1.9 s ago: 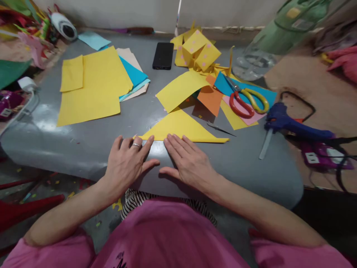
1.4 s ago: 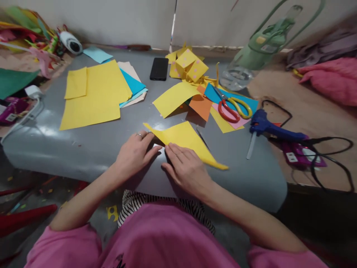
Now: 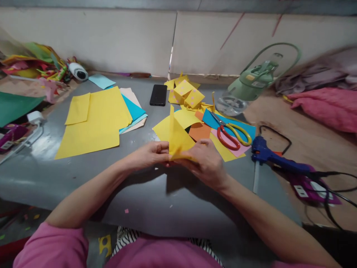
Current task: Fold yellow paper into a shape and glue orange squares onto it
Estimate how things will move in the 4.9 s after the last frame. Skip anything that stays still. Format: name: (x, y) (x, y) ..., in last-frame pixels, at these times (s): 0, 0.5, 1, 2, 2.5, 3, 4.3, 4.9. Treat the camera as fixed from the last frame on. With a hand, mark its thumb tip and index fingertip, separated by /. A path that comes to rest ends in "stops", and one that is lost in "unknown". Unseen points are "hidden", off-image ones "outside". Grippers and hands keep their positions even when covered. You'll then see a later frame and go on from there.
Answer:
folded yellow paper triangle: (178, 141) (184, 151) (193, 167) (192, 172) (174, 140) (171, 140) stops
left hand: (179, 159)/(181, 158) (183, 163)/(175, 170) (185, 177)/(174, 178) (186, 171)/(172, 178) (165, 137)/(164, 139) (160, 135)/(157, 139) (158, 132)/(155, 137) (157, 132)/(153, 138)
right hand: (178, 157)/(177, 156) (182, 149)/(187, 136) (185, 151)/(191, 156) (184, 150)/(192, 161) (183, 160)/(188, 142) (193, 154)/(205, 157) (205, 151)/(209, 152) (205, 151)/(211, 153)

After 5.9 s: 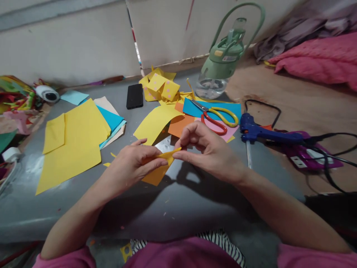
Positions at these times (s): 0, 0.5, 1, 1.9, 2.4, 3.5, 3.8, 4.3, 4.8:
folded yellow paper triangle: (155, 167) (162, 159) (170, 161) (167, 153) (170, 149) (164, 140) (166, 141) (168, 148) (171, 154)
left hand: (168, 161)/(160, 168) (160, 155)/(150, 164) (166, 161)/(153, 164) (158, 150)/(148, 154) (159, 148)/(155, 153) (157, 142)/(148, 144) (155, 142)/(148, 145) (160, 150)/(153, 152) (161, 153)/(154, 157)
right hand: (172, 155)/(184, 141) (179, 139)/(194, 129) (183, 133)/(197, 124) (184, 130)/(199, 121) (173, 148)/(173, 133) (169, 154)/(180, 162) (169, 157)/(180, 165) (172, 143)/(187, 154) (189, 119)/(183, 127)

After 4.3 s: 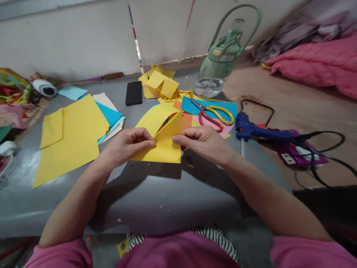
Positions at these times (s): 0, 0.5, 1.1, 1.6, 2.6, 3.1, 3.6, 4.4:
folded yellow paper triangle: (166, 143) (169, 148) (169, 135) (157, 168) (157, 171) (169, 159) (163, 150) (168, 125)
left hand: (158, 145)/(151, 147) (159, 147)/(152, 151) (161, 141)/(154, 142) (171, 149)/(164, 151) (152, 127)/(149, 139) (163, 150)/(174, 136) (169, 143)/(173, 147) (172, 141)/(170, 130)
right hand: (170, 137)/(184, 149) (187, 114)/(181, 122) (173, 133)/(173, 137) (161, 156)/(174, 164) (159, 160)/(181, 164) (166, 134)/(164, 145) unknown

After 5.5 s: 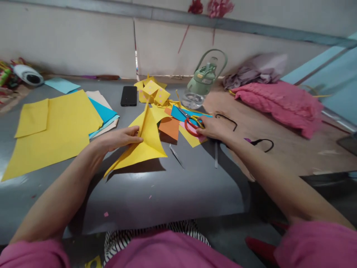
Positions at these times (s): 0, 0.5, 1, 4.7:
folded yellow paper triangle: (143, 145) (142, 145) (148, 156) (153, 164)
scissors with red and yellow handles: (193, 123) (219, 170) (206, 223) hidden
left hand: (147, 142)/(143, 137) (140, 145)/(134, 141) (145, 153)/(151, 134) (156, 181)/(157, 157)
right hand: (197, 131)/(197, 127) (201, 181)/(197, 173) (205, 237)/(191, 231) unknown

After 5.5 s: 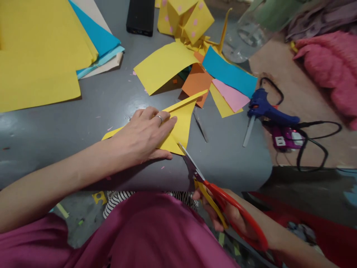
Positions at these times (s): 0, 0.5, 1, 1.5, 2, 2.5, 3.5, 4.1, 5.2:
folded yellow paper triangle: (170, 131) (170, 132) (170, 132) (170, 132) (170, 131) (173, 136) (171, 138) (173, 136) (169, 146)
scissors with red and yellow handles: (216, 196) (212, 189) (211, 187) (210, 183) (206, 181) (209, 184) (212, 188) (211, 183) (209, 189)
left hand: (171, 152)/(173, 124) (170, 151)/(179, 117) (170, 151)/(179, 115) (171, 151)/(181, 115) (171, 150)/(181, 114) (170, 161)/(167, 135) (168, 162)/(169, 137) (166, 155)/(162, 149) (151, 143)/(150, 119)
right hand: (222, 202)/(195, 198) (222, 191)/(191, 192) (218, 192)/(196, 193) (216, 181)/(189, 189) (210, 177)/(190, 189) (215, 179)/(190, 189) (219, 187)/(194, 194) (212, 177)/(191, 189) (209, 189)/(188, 193)

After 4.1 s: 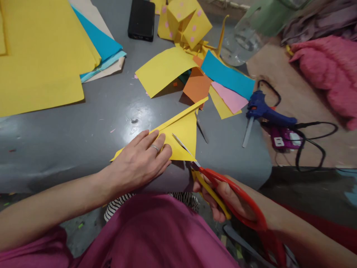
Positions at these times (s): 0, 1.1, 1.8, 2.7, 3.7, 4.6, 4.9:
folded yellow paper triangle: (174, 138) (171, 148) (169, 151) (173, 150) (173, 148) (157, 119) (158, 123)
scissors with red and yellow handles: (212, 183) (210, 189) (202, 200) (201, 195) (204, 193) (222, 130) (235, 130)
left hand: (168, 156)/(164, 150) (154, 144)/(153, 122) (161, 143)/(157, 141) (167, 141)/(161, 140) (167, 137)/(163, 137) (150, 107)/(148, 108) (147, 106)/(148, 111)
right hand: (214, 177)/(193, 190) (211, 190)/(190, 194) (213, 218)/(183, 196) (204, 209)/(183, 194) (194, 197)/(182, 192) (211, 135)/(219, 114) (184, 129)/(171, 128)

